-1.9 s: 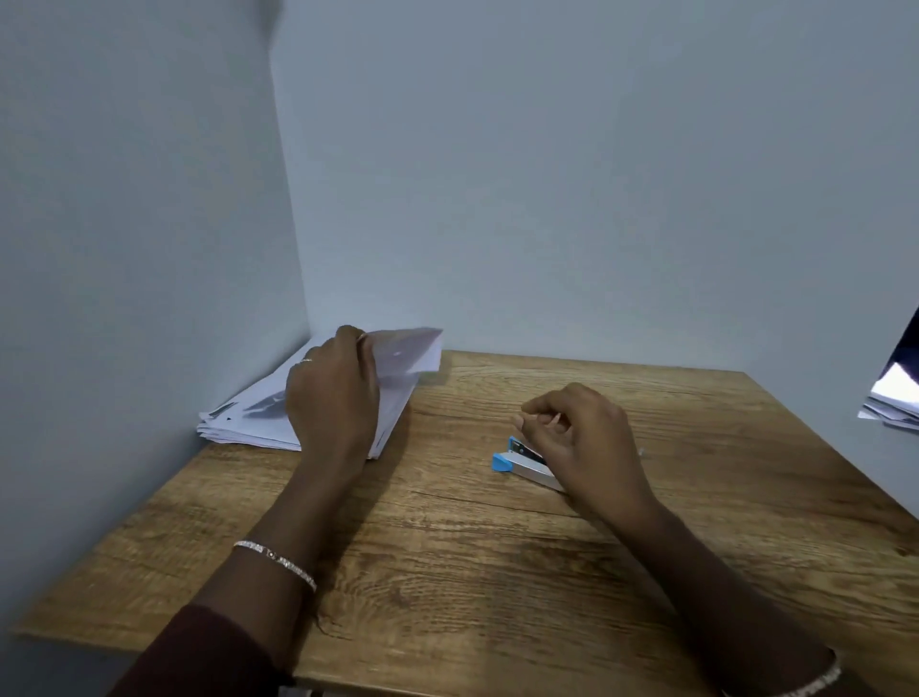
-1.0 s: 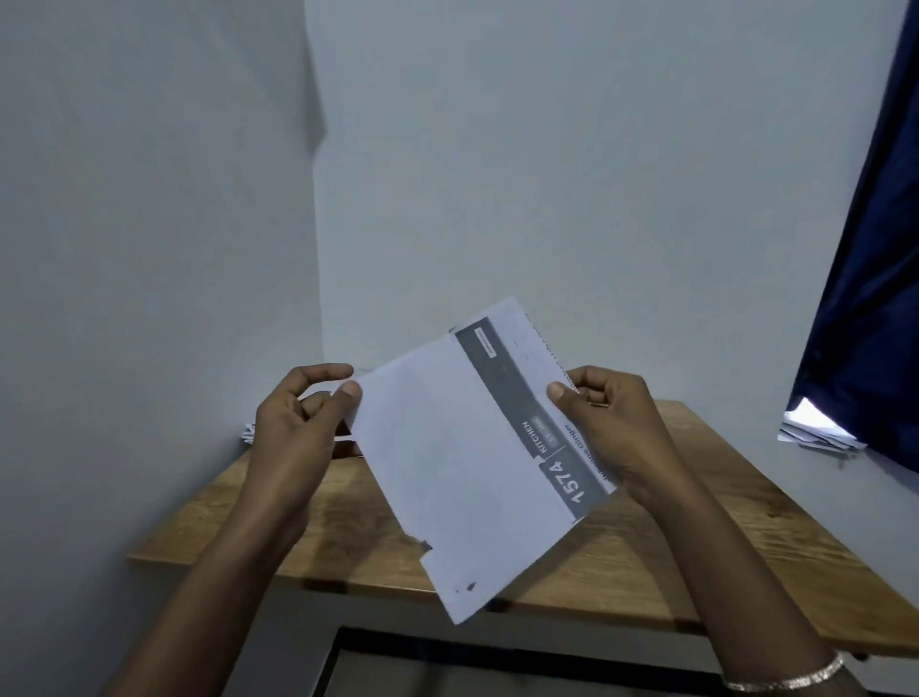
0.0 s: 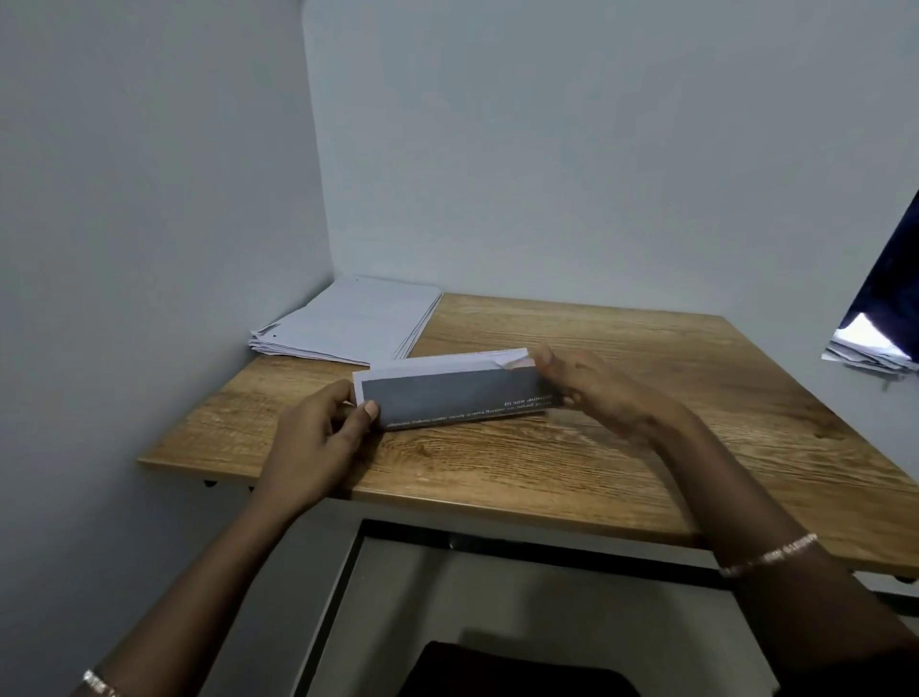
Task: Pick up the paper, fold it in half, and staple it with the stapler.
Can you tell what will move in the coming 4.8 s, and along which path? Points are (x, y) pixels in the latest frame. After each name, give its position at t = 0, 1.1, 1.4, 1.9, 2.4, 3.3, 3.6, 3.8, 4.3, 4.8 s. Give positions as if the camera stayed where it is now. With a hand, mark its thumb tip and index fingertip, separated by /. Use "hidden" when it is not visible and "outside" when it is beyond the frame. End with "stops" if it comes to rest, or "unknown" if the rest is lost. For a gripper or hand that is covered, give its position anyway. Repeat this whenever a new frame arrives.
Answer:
grey and white printed paper sheet: (452, 389) (460, 403) (460, 403) (457, 397) (449, 398) (445, 409) (447, 408) (447, 408) (445, 409) (432, 411)
left hand: (369, 402)/(368, 420) (381, 408)/(367, 425) (381, 411)/(368, 418) (464, 444)/(495, 407) (485, 464)/(483, 410) (410, 466)/(405, 477) (401, 473)/(410, 466) (403, 473)/(411, 472) (395, 461)/(400, 474) (377, 408)/(338, 435)
right hand: (529, 354)/(497, 377) (520, 420)/(532, 412) (527, 415)/(546, 419) (525, 416)/(555, 398) (493, 438)/(471, 428) (547, 447)/(527, 429) (454, 471)/(450, 478) (464, 478)/(446, 473) (555, 446)/(538, 444) (483, 430)/(506, 427)

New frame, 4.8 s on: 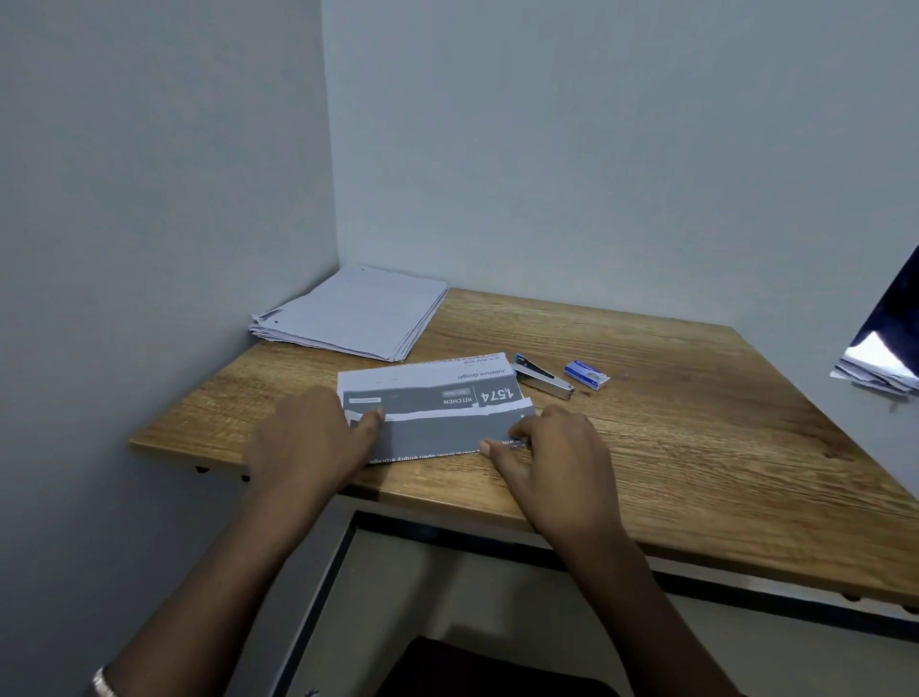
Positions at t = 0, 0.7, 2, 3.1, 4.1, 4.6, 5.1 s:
grey and white printed paper sheet: (434, 410) (423, 418) (491, 286) (496, 272) (497, 290) (499, 296) (495, 297)
small metal stapler with blue tips: (541, 377) (541, 377) (520, 339) (498, 337) (507, 342) (541, 328) (532, 328)
left hand: (377, 403)/(335, 428) (390, 420)/(377, 419) (469, 300)/(467, 301) (479, 293)/(479, 293) (487, 303)/(490, 307) (476, 298)/(480, 303) (491, 305)/(488, 306)
right hand: (485, 431)/(509, 429) (495, 441)/(500, 435) (512, 323)/(508, 318) (496, 319)/(479, 325) (498, 322)/(490, 328) (511, 323)/(521, 318) (506, 321)/(504, 307)

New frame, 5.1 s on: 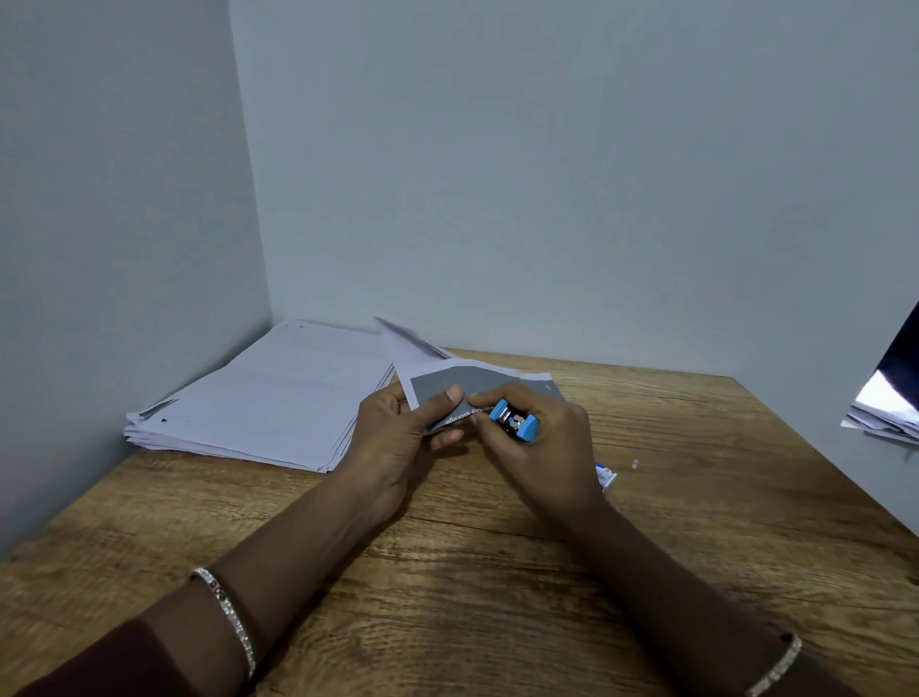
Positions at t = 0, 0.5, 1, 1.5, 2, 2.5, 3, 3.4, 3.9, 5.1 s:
grey and white printed paper sheet: (462, 379) (451, 397) (459, 412) (458, 410) (485, 385) (466, 360) (468, 369) (478, 368) (486, 363) (458, 386)
small metal stapler with blue tips: (514, 423) (525, 411) (532, 408) (537, 405) (517, 416) (535, 452) (497, 442) (498, 438) (501, 439) (515, 419)
left hand: (457, 391)/(454, 387) (413, 369)/(407, 309) (451, 387)/(453, 362) (426, 359)/(410, 384) (456, 401)/(455, 405) (450, 398)/(451, 387) (455, 401)/(455, 393) (459, 401)/(460, 398) (465, 406)/(466, 401) (453, 404)/(452, 389)
right hand: (478, 413)/(475, 393) (487, 401)/(492, 397) (489, 402)/(485, 390) (493, 400)/(493, 394) (479, 412)/(474, 400) (495, 404)/(510, 404) (481, 415)/(469, 408) (487, 412)/(474, 411) (488, 414)/(475, 414) (486, 417)/(479, 395)

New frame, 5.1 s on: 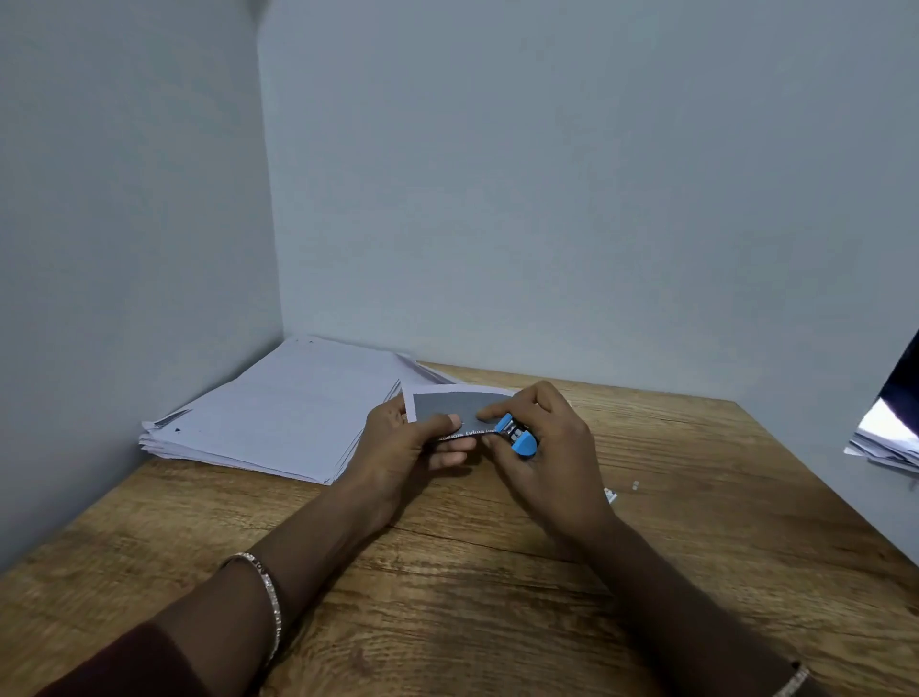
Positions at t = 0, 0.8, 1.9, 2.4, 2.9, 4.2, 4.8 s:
grey and white printed paper sheet: (462, 404) (456, 429) (470, 421) (489, 395) (467, 379) (503, 373) (465, 383)
small metal stapler with blue tips: (517, 437) (522, 435) (544, 424) (531, 433) (533, 473) (500, 451) (536, 425)
left hand: (458, 421)/(457, 406) (482, 433)/(475, 425) (449, 378)/(415, 408) (474, 421)/(474, 420) (454, 406)/(451, 401) (476, 416)/(473, 408) (451, 409)/(450, 399)
right hand: (489, 434)/(483, 413) (479, 432)/(490, 428) (501, 415)/(503, 414) (489, 430)/(479, 412) (501, 418)/(497, 439) (494, 425)/(479, 422) (484, 407)/(504, 433)

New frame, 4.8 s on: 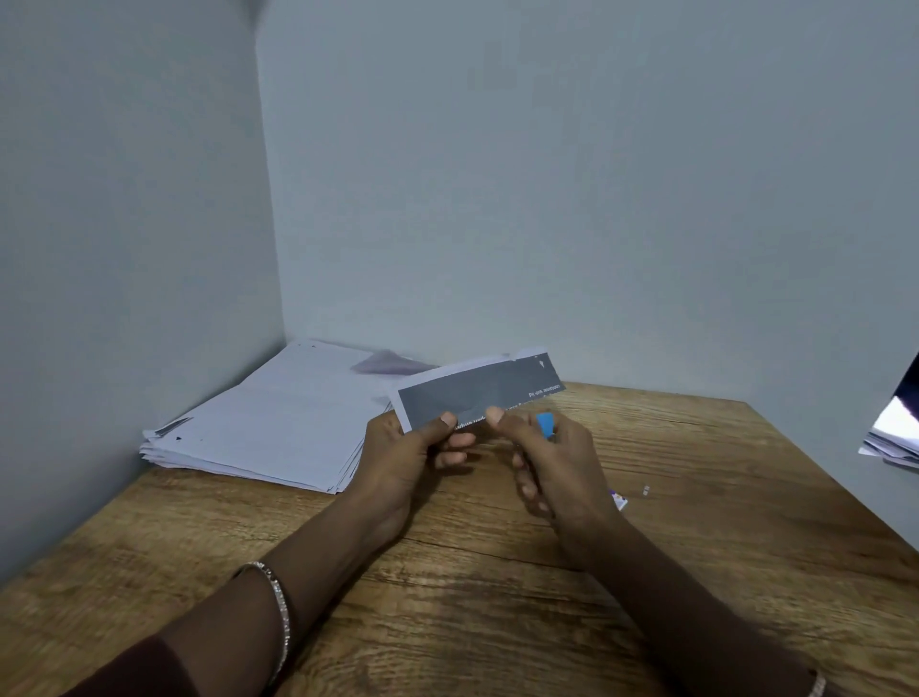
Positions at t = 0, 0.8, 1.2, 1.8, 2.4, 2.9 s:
grey and white printed paper sheet: (470, 387) (471, 400) (470, 429) (468, 433) (505, 422) (499, 414)
small metal stapler with blue tips: (543, 430) (526, 433) (534, 430) (545, 427) (603, 424) (531, 469)
left hand: (455, 414)/(455, 404) (477, 411)/(410, 321) (466, 414)/(466, 410) (449, 405)/(458, 393) (425, 421)/(450, 396) (495, 474)/(489, 430)
right hand: (490, 411)/(511, 437) (498, 428)/(507, 430) (503, 435)/(499, 424) (508, 426)/(504, 412) (580, 411)/(591, 374) (507, 478)/(539, 464)

